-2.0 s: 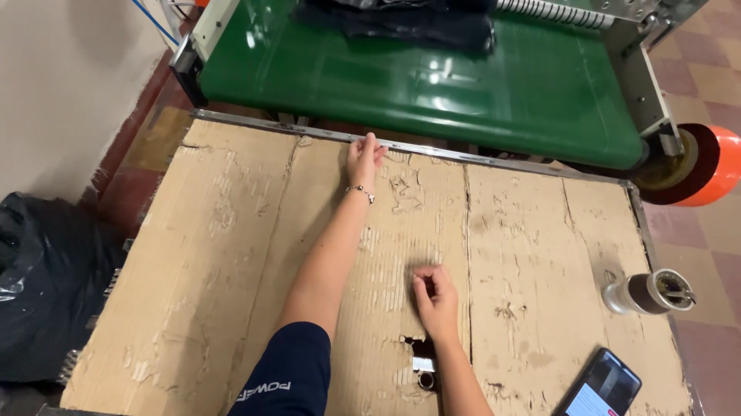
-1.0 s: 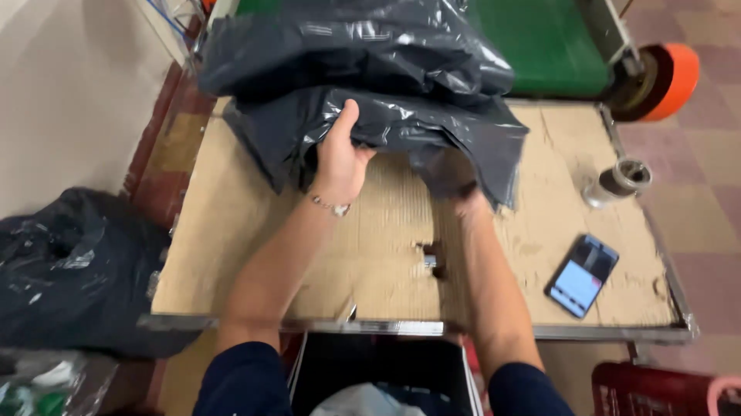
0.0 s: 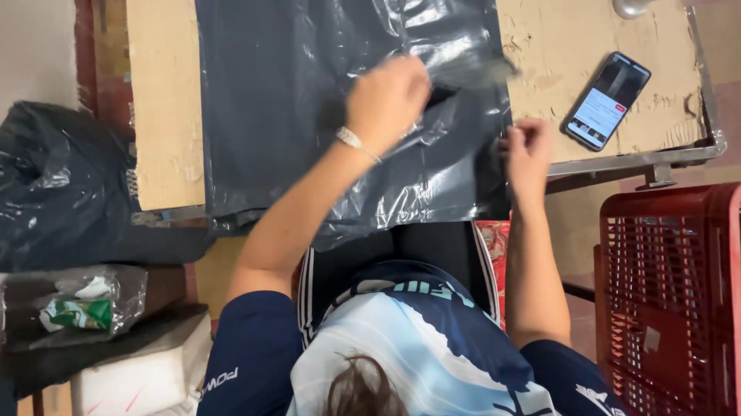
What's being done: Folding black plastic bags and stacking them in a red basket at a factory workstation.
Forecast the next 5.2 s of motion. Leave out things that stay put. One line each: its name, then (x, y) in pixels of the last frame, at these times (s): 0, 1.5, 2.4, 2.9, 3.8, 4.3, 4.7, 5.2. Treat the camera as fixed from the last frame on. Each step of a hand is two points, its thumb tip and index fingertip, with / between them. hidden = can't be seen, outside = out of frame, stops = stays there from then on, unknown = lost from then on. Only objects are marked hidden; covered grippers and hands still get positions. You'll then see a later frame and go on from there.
black plastic bag bundle: (353, 104) (341, 105) (363, 74) (350, 120) outside (335, 66) (334, 64) (342, 71)
left hand: (416, 80)/(421, 88) (441, 157)/(439, 154) (248, 134)/(240, 144) (150, 299)/(149, 246) (200, 104)/(202, 123) (255, 180)/(242, 171) (349, 143)/(333, 105) (331, 15)/outside
right hand: (515, 128)/(519, 125) (518, 167)/(515, 163) (489, 106)/(496, 101) (629, 144)/(628, 125) (516, 71)/(516, 83) (496, 158)/(523, 142) (427, 97)/(443, 71) (359, 54)/(350, 22)

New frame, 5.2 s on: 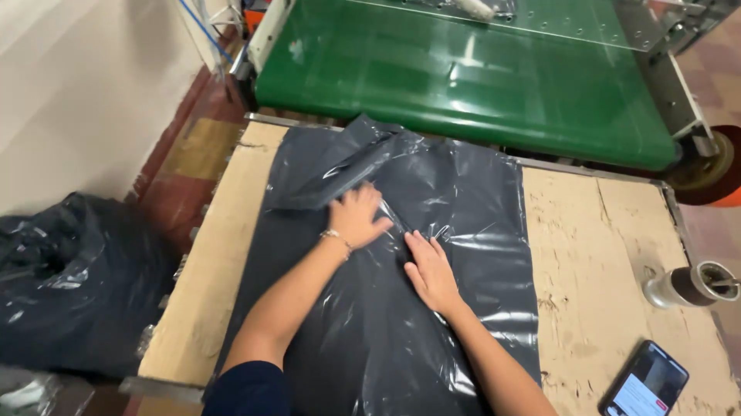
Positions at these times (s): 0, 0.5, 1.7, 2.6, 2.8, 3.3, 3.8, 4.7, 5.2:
black plastic bag bundle: (388, 277) (387, 265) (410, 269) (398, 311) (398, 315) (397, 300) (386, 297) stops
left hand: (390, 224)/(377, 194) (367, 201)/(359, 181) (351, 219)/(349, 192) (342, 211)/(340, 187) (354, 237)/(353, 204) (302, 186)/(305, 183) (262, 315)/(259, 319) (365, 293)/(352, 253) (298, 305)/(277, 252)
right hand: (407, 265)/(405, 236) (481, 194)/(517, 190) (529, 191)/(534, 186) (538, 277)/(523, 266) (539, 282)/(526, 274) (509, 225)/(509, 218) (500, 380)/(501, 376) (422, 291)/(446, 268) (486, 291)/(522, 273)

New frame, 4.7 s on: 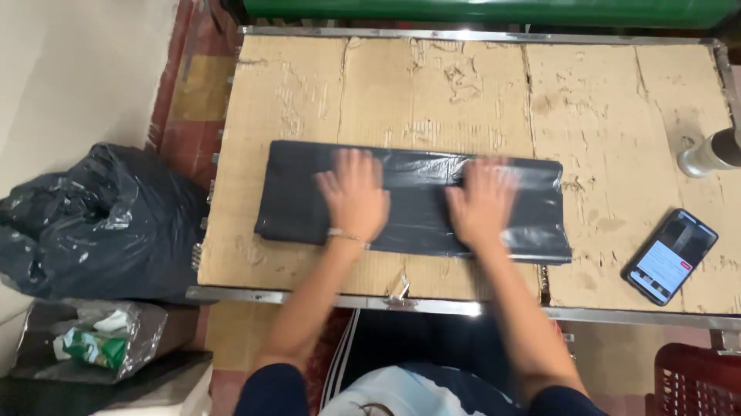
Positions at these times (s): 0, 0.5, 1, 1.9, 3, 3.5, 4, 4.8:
black plastic bag bundle: (413, 202) (412, 200) (436, 241) (461, 209) outside outside hidden hidden
left hand: (389, 195)/(372, 156) (327, 212)/(298, 166) (410, 274)/(401, 265) (439, 193)/(435, 181) outside outside (518, 282)/(534, 263) (402, 177)/(397, 163)
right hand: (445, 185)/(468, 159) (510, 179)/(548, 156) (391, 312)/(389, 291) (484, 282)/(501, 268) outside unknown

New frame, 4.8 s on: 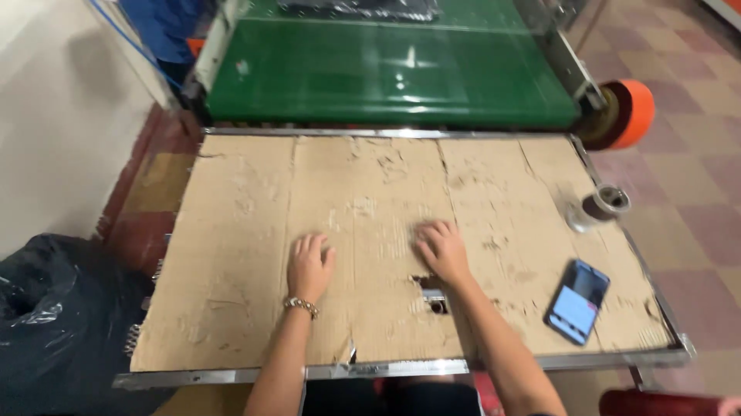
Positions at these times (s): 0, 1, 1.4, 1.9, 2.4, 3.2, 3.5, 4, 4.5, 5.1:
black plastic bag bundle: (359, 8) (359, 8) (359, 8) (359, 8) (358, 71) (348, 183) (345, 183) (340, 209) (352, 222) (354, 207)
left hand: (331, 251)/(326, 239) (352, 182)/(348, 179) (351, 151)/(347, 154) (338, 121)/(345, 128) (333, 144)/(325, 150) (284, 127)/(269, 128) (246, 286)/(220, 300) (222, 316)/(211, 326) (366, 224)/(357, 193) (340, 188)/(335, 164)
right hand: (418, 242)/(417, 232) (413, 230)/(413, 227) (404, 216)/(402, 214) (421, 201)/(422, 192) (474, 192)/(493, 165) (474, 198)/(476, 198) (480, 240)/(491, 242) (491, 285)/(497, 281) (445, 161)/(465, 151) (436, 138)/(443, 123)

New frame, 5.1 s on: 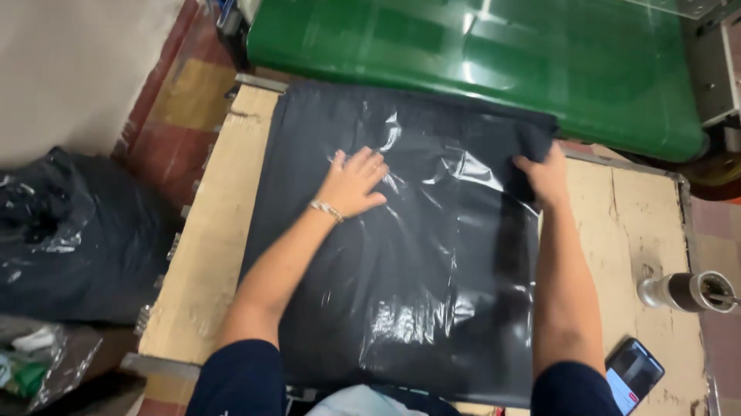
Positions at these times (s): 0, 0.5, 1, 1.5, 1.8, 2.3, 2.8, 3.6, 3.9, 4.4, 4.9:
black plastic bag bundle: (399, 243) (392, 316) (408, 323) (398, 313) outside outside outside outside (486, 405) (534, 411) hidden
left hand: (386, 200)/(385, 167) (287, 195)/(291, 172) (348, 184)/(348, 166) (295, 166)/(292, 158) (247, 271)/(248, 272) (272, 346)/(271, 338) (306, 298)/(278, 268) (321, 385)/(312, 373) (380, 270)/(376, 295) (436, 274)/(421, 254) outside
right hand: (515, 160)/(529, 142) (521, 240)/(522, 233) (469, 215)/(471, 194) (526, 206)/(529, 201) (551, 311)/(552, 316) (498, 370)/(504, 354) (458, 320)/(493, 295) (334, 387)/(343, 352) (434, 365)/(423, 363) (466, 355)/(467, 354) outside

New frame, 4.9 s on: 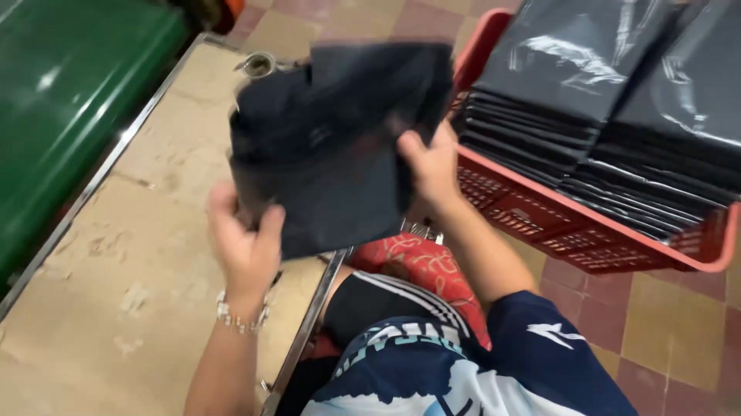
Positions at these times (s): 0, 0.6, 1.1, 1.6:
black plastic bag bundle: (336, 150) (558, 45) hidden hidden
left hand: (276, 201)/(255, 197) (428, 165)/(439, 116) outside/(187, 377) outside/(168, 383)
right hand: (401, 138)/(402, 115) (624, 6)/(645, 2) (317, 225)/(261, 261) (232, 384)/(180, 347)

